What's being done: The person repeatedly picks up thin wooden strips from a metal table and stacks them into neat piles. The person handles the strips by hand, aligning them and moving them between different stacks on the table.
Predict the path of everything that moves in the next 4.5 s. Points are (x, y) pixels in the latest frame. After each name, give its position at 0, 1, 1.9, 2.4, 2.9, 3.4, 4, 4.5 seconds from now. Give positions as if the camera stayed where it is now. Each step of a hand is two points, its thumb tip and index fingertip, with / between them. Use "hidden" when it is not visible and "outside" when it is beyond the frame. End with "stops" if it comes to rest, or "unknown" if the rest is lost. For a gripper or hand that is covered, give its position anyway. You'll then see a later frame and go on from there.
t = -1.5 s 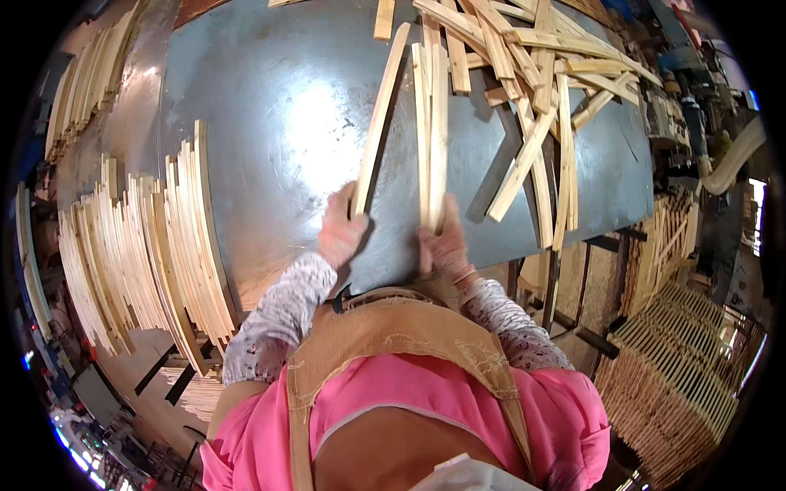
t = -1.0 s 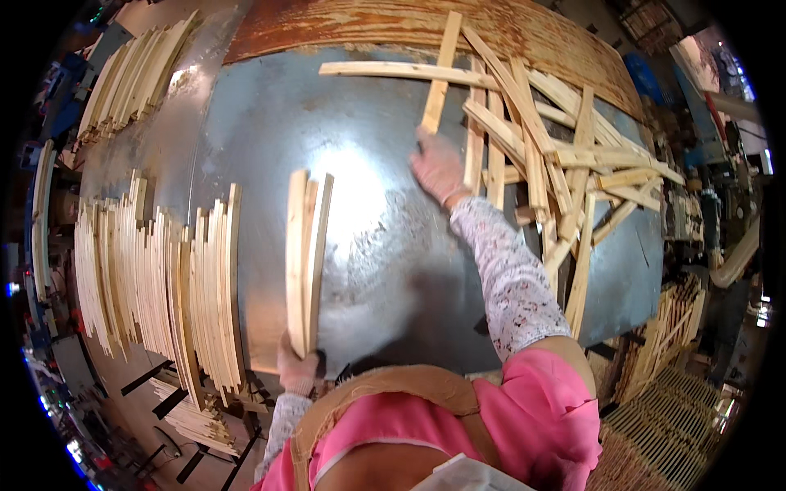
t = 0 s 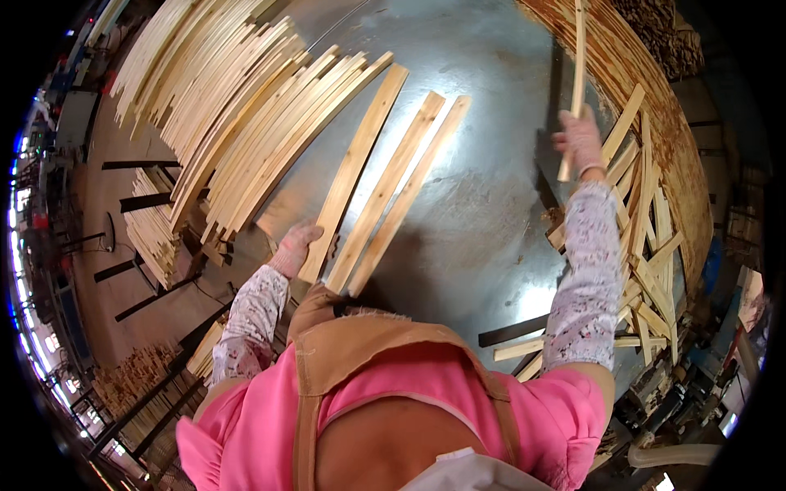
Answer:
pair of wooden strips: (399, 190) (439, 210) (303, 153) (310, 175) stops
pale wooden strip: (577, 80) (449, 166) (403, 148) hidden hidden hidden hidden hidden
pale wooden strip: hidden hidden (584, 240) (584, 240) (532, 280) (552, 364) (520, 400) hidden
pair of wooden strips: (549, 341) (549, 341) (549, 341) (549, 341) (549, 341) (549, 341) (549, 341) (569, 321)
left hand: (319, 234)/(329, 227) (307, 231)/(319, 222) (275, 227)/(280, 216) (282, 215)/(282, 186) (495, 279)/(504, 264) (571, 364)/(573, 354) (510, 356)/(515, 344) (521, 338)/(535, 313)
right hand: (562, 118)/(573, 115) (424, 216)/(451, 200) (391, 202)/(418, 189) (471, 210)/(488, 195) (526, 279)/(550, 259) (497, 397)/(497, 386) (502, 389)/(498, 388) (489, 404)/(490, 394)

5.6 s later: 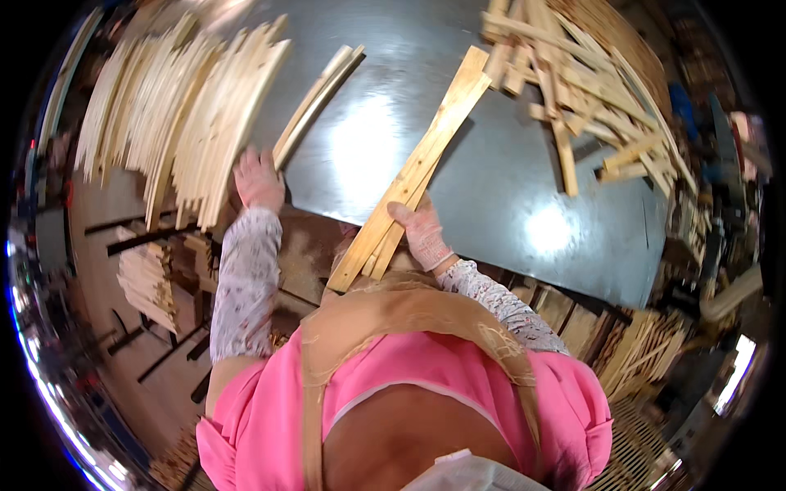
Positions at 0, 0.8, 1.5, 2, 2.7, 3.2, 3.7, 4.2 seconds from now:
pair of wooden strips: (411, 172) (292, 114) (286, 115) (307, 109) (280, 98) (271, 122) (271, 122) hidden
pair of wooden strips: (317, 104) (266, 128) hidden hidden hidden hidden hidden hidden
knotty wooden strip: hidden (517, 23) (511, 5) (539, 50) (367, 102) (352, 98) (330, 104) (174, 118)
pale wooden strip: hidden hidden hidden (549, 39) (532, 39) (408, 90) (348, 89) (243, 104)
left hand: (282, 167)/(266, 148) (287, 200)/(272, 184) (255, 206)/(237, 193) (287, 195)/(270, 182) (259, 160)/(245, 153) (334, 143)/(338, 129) (304, 148)/(322, 140) (176, 176)/(184, 163)
right hand: (392, 204)/(403, 187) (294, 172)/(306, 160) (477, 4)/outside (543, 86)/(554, 70) (539, 90)/(558, 79) (408, 118)/(423, 107) (338, 108)/(362, 101) (229, 121)/(266, 101)

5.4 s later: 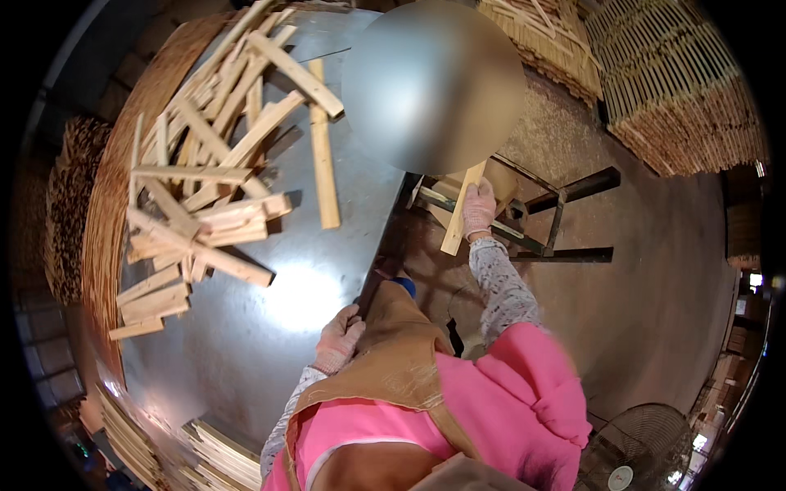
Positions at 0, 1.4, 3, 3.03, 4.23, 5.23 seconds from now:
pale wooden strip: hidden (252, 389) (234, 436) (234, 436) hidden hidden
pale wooden strip: (323, 147) (285, 79) hidden hidden hidden hidden
bunch of wooden strips: (209, 227) (209, 227) (166, 308) (171, 308) (226, 374) (234, 423)
left hand: (358, 322)/(352, 307) (313, 421)/(310, 426) (170, 325)/(160, 334) (172, 324)/(163, 333) (290, 400)/(274, 389) (281, 444)/(266, 444)
right hand: (468, 183)/(470, 178) (295, 115)/(290, 114) (182, 311)/(167, 293) (188, 316)/(169, 298) (249, 385)/(251, 367) (285, 433)/(271, 418)

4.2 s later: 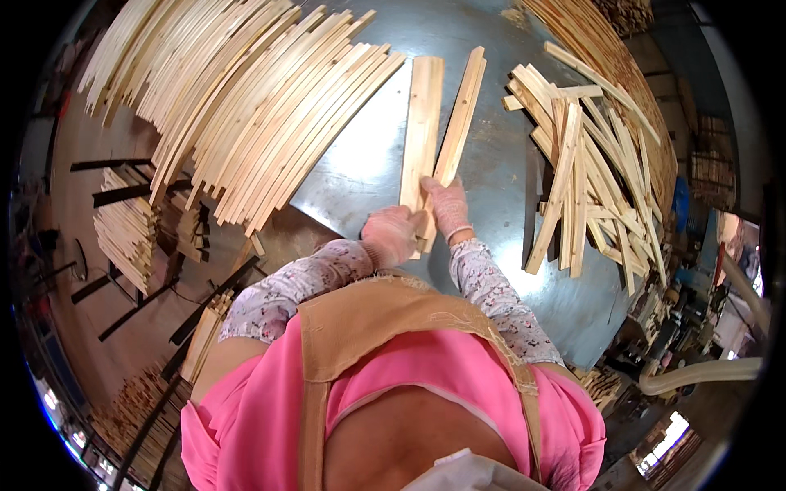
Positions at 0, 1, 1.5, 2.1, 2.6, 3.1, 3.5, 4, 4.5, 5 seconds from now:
bunch of wooden strips: (440, 141) (369, 121) (367, 121) (367, 121) (367, 121) (367, 121) hidden hidden hidden hidden
pale wooden strip: hidden (498, 55) (509, 55) (486, 38) (465, 100) (384, 130) (379, 122) (374, 135) (374, 135) hidden
pale wooden strip: (556, 184) (556, 184) (556, 184) (556, 175) (555, 175) (411, 155) (421, 129) (266, 68) (248, 84) (280, 99)
pair of wooden strips: hidden hidden hidden hidden (583, 178) (583, 178) (583, 178) (583, 178) (526, 174) (494, 166)
left hand: (415, 240)/(420, 211) (332, 190)/(331, 164) (400, 175)/(401, 155) (456, 100)/(449, 73) (412, 171)/(414, 148) (329, 217)/(326, 184) (341, 199)/(336, 156) (241, 108)/(228, 112) (235, 122)/(213, 93) (514, 211)/(497, 190)
right hand: (428, 178)/(438, 177) (343, 195)/(358, 171) (488, 117)/(510, 117) (545, 194)/(568, 176) (553, 148)/(541, 154) (409, 139)/(402, 140) (406, 160)/(402, 160) (405, 133)/(410, 121) (490, 204)/(517, 187) (479, 237)/(495, 218)

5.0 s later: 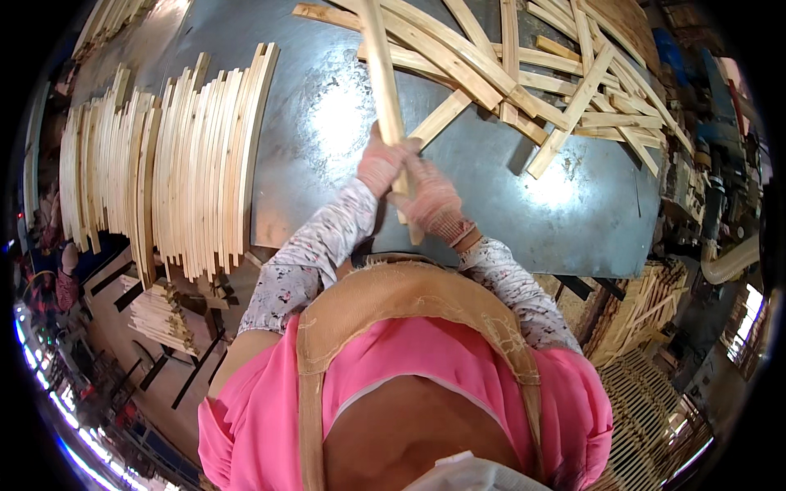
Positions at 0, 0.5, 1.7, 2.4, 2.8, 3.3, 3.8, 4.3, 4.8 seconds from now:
pair of wooden strips: (388, 104) (327, 131) (290, 153) (197, 157) (169, 199) (157, 191) hidden hidden hidden
bunch of wooden strips: (448, 55) (406, 27) (328, 137) (334, 126) (334, 126) (329, 131) (348, 131) (268, 169) (225, 180)
pale wooden strip: hidden hidden hidden (225, 143) (223, 172) hidden hidden hidden hidden
left hand: (419, 141)/(399, 128) (329, 146)/(332, 141) (282, 169)/(293, 161) (181, 185)/(197, 180) (175, 238)/(177, 231) (172, 219)/(158, 209) (200, 250)/(193, 239) (255, 255)/(245, 250) (221, 235)/(206, 217)
right hand: (393, 188)/(410, 158) (461, 75)/(472, 42) (325, 176)/(344, 166) (275, 129)/(277, 116) (222, 155)/(222, 150) (286, 147)/(309, 105) (319, 141)/(349, 111) (253, 102)/(258, 68) (201, 139)/(203, 121)

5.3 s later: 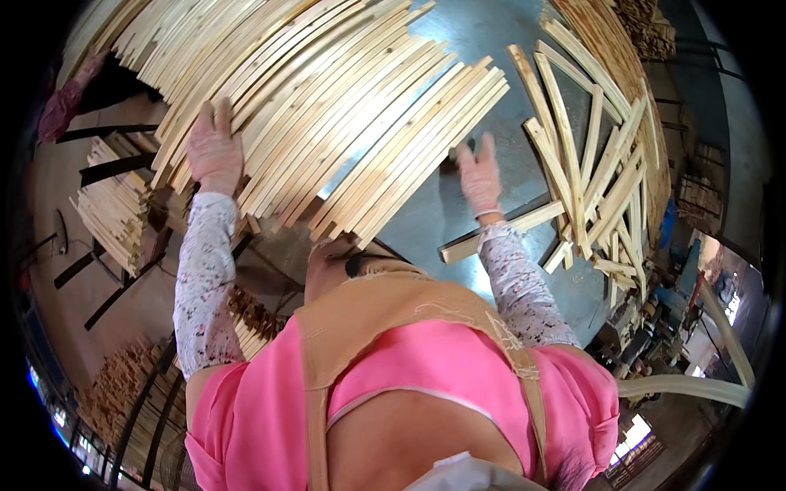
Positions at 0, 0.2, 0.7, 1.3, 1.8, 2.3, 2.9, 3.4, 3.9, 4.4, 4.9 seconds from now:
pale wooden strip: hidden hidden (408, 125) (389, 98) (353, 47) (325, 60) (300, 70) hidden hidden hidden hidden
pale wooden strip: (547, 129) (547, 129) (547, 129) (547, 129) (556, 122) (501, 176) (508, 160) hidden hidden hidden hidden
pale wooden strip: (510, 228) (510, 228) (510, 228) (510, 228) (510, 228) (510, 228) (520, 211) (535, 138) (461, 101) (344, 72) (344, 72)
left hand: (239, 131)/(227, 103) (248, 128)/(232, 89) (376, 178)/(366, 152) (391, 112)/(400, 96) (293, 99)/(285, 80) (325, 115)/(321, 78) (419, 182)/(432, 161) (424, 183)/(419, 139) (421, 141)/(446, 122) (232, 139)/(217, 108) (529, 163)/(529, 135)
right hand: (447, 143)/(469, 131) (415, 151)/(447, 142) (463, 68)/(480, 58) (425, 128)/(427, 112) (513, 166)/(544, 152) (428, 189)/(456, 180) (473, 212)/(494, 199) (425, 171)/(439, 159) (438, 156)/(445, 128) (513, 183)/(543, 181) (538, 215)/(545, 209)

